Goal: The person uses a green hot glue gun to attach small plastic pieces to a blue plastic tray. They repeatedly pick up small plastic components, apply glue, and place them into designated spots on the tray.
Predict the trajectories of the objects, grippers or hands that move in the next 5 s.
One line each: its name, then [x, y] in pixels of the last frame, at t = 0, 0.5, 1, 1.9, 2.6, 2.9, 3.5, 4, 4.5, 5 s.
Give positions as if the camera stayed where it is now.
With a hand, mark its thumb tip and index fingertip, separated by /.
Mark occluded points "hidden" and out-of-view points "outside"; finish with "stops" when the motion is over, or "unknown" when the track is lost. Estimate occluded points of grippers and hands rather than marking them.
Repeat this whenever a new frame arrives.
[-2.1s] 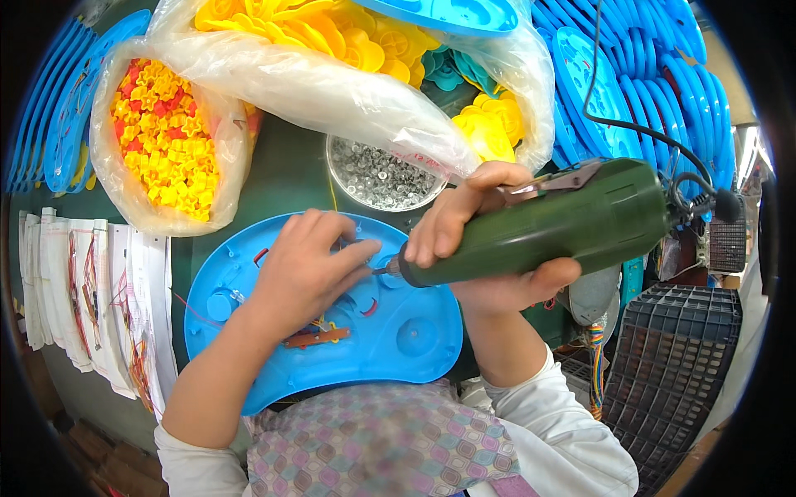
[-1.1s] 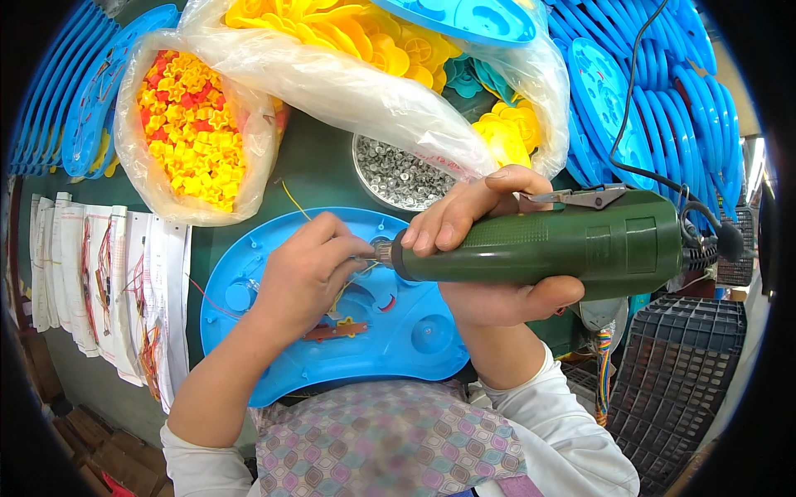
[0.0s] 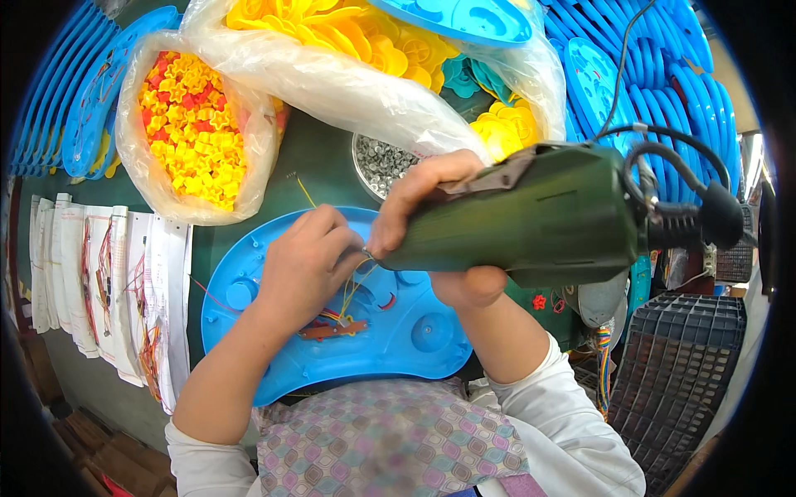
green electric screwdriver: [516, 224] [599, 214] [567, 198] [581, 197] stops
left hand: [356, 257]/[348, 249] [312, 243]/[335, 221] [254, 330]/[248, 315] [304, 284]/[318, 287] [296, 293]/[290, 279] [295, 292]/[280, 276] [299, 293]/[281, 279] [305, 285]/[296, 267] [320, 281]/[308, 258] [316, 273]/[320, 252]
right hand: [496, 288]/[399, 178] [608, 203]/[580, 180] [576, 212]/[614, 198] [326, 304]/[309, 285] [316, 286]/[297, 276] [314, 274]/[302, 269] [313, 272]/[304, 268] [330, 252]/[329, 244] [340, 252]/[333, 246] [343, 267]/[331, 257]

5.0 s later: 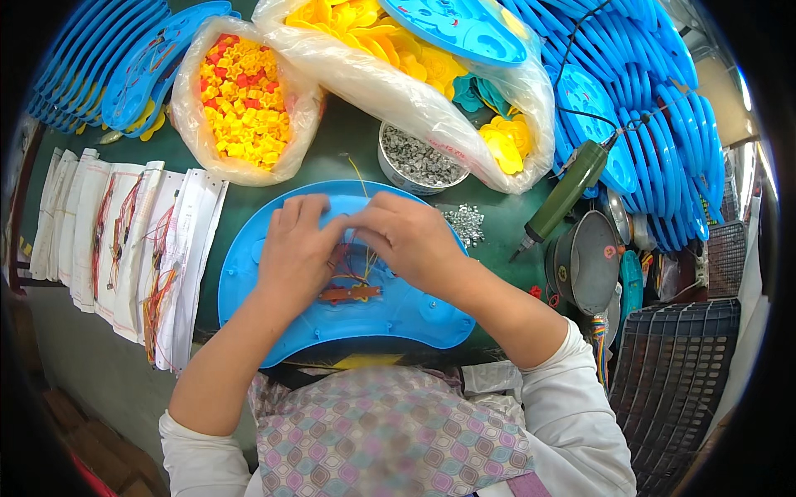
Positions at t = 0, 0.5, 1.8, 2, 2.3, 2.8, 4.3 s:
blue plastic tray: [348, 268] [348, 264] [268, 149] [133, 20] [165, 43] [164, 42] [146, 51]
circuit board with colored wires: [350, 293] [348, 290] [272, 175] [136, 24] [166, 48] hidden hidden
yellow plastic flower: hidden hidden hidden hidden hidden [485, 139] [270, 318]
left hand: [333, 246]/[341, 224] [336, 247]/[342, 223] [121, 236]/[117, 214] [67, 132]/[56, 120] [108, 110]/[107, 107] [106, 89]/[103, 72] [334, 183]/[336, 159]
right hand: [361, 234]/[353, 224] [383, 227]/[383, 222] [473, 240]/[477, 222] [443, 248]/[442, 233] [440, 245]/[436, 229] [478, 153]/[489, 138] [459, 198]/[459, 198]

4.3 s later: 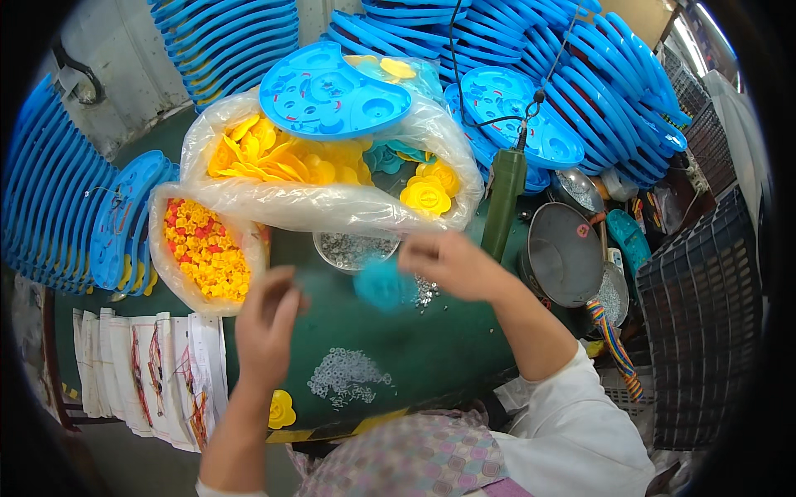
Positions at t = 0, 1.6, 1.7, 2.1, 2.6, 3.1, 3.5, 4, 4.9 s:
blue plastic tray: [331, 94] [325, 339] [327, 341] [335, 343] [333, 345] [342, 338] [323, 349] [329, 346] [329, 346]
left hand: [293, 297]/[290, 275] [250, 408]/[225, 386] [252, 409]/[226, 388] [263, 408]/[235, 389] [262, 409]/[237, 394] [286, 399]/[269, 382] [258, 347]/[249, 333] [212, 237]/[209, 231] [233, 263]/[226, 261]
right hand: [399, 267]/[403, 265] [419, 335]/[416, 301] [419, 338]/[418, 302] [421, 343]/[422, 314] [420, 335]/[423, 306] [429, 327]/[434, 289] [315, 299]/[305, 284] [251, 290]/[246, 282] [342, 335]/[326, 325]

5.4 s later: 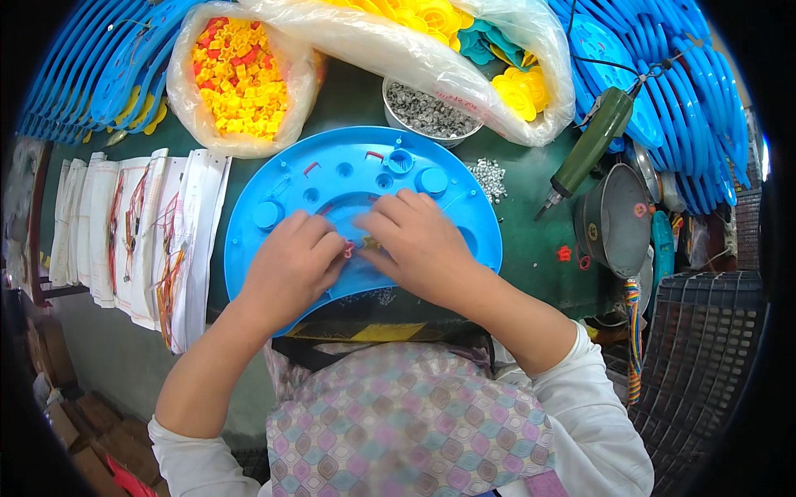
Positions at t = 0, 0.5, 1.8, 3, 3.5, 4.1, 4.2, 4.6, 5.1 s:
left hand: [343, 259]/[339, 252] [343, 298]/[341, 266] [360, 294]/[358, 275] [327, 247]/[328, 239] [332, 244]/[327, 232] [347, 297]/[350, 286] [348, 296]/[351, 285] [356, 303]/[354, 282] [162, 301]/[152, 296]
right hand: [368, 255]/[365, 236] [396, 294]/[385, 280] [397, 298]/[398, 291] [378, 312]/[377, 308] [387, 298]/[375, 293] [376, 242]/[372, 234] [375, 240]/[374, 234] [379, 231]/[380, 222] [326, 243]/[312, 226]

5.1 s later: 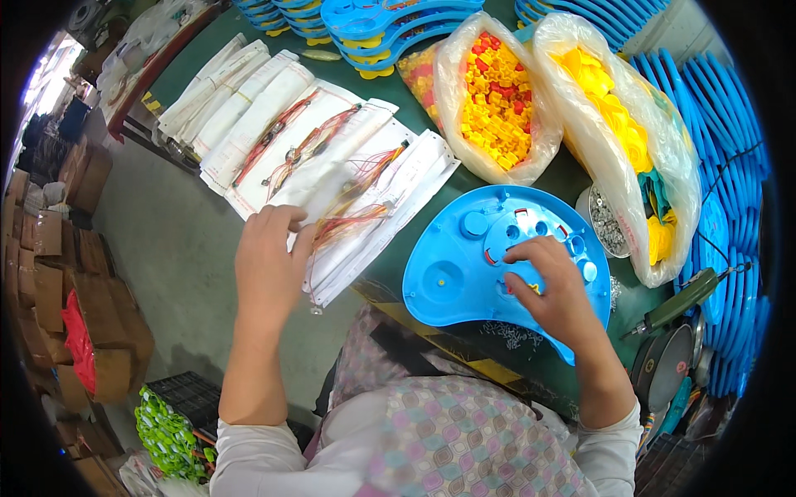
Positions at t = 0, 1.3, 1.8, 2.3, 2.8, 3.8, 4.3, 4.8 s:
circuit board with colored wires: [342, 224] [334, 258] [358, 267] [330, 283] [414, 288] [423, 287] [428, 284] [436, 291]
left hand: [311, 232]/[302, 221] [297, 205]/[292, 203] [323, 246]/[314, 231] [296, 196]/[288, 194] [302, 198]/[292, 180] [396, 295]/[394, 284] [413, 291]/[416, 282] [419, 302]/[427, 293]
right hand: [508, 279]/[509, 262] [393, 256]/[384, 250] [396, 292]/[395, 277] [388, 327]/[372, 316] [505, 264]/[504, 257] [474, 308]/[481, 284] [471, 291]/[471, 273] [471, 288]/[471, 259]

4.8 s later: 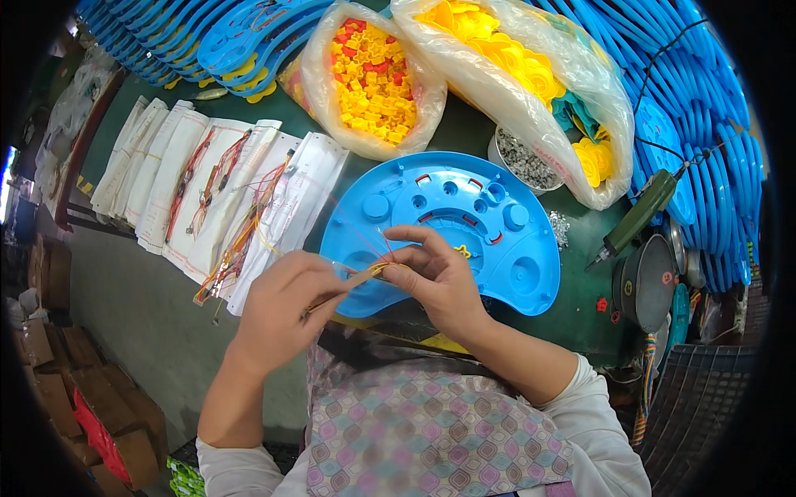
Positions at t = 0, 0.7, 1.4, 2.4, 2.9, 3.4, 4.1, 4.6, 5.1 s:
green electric screwdriver: [641, 212] [641, 212] [641, 212] [652, 262] [587, 329] [613, 313] [590, 269] [584, 262] [596, 263]
circuit board with colored wires: [351, 283] [310, 257] [431, 240] [444, 255] [446, 253] [450, 255] stops
left hand: [338, 299]/[338, 289] [306, 264]/[303, 251] [435, 254]/[439, 231] [430, 265]/[444, 250] [435, 261]/[443, 247] [439, 262]/[446, 251] [445, 277]/[451, 268] [447, 276]/[450, 266] [443, 268]/[444, 260]
right hand: [385, 271]/[381, 242] [365, 349]/[347, 326] [623, 231]/[651, 217] [686, 273]/[653, 194] [580, 379]/[537, 284] [643, 372]/[604, 251] [622, 329]/[570, 213] [619, 334]/[557, 210] [603, 321]/[560, 206]

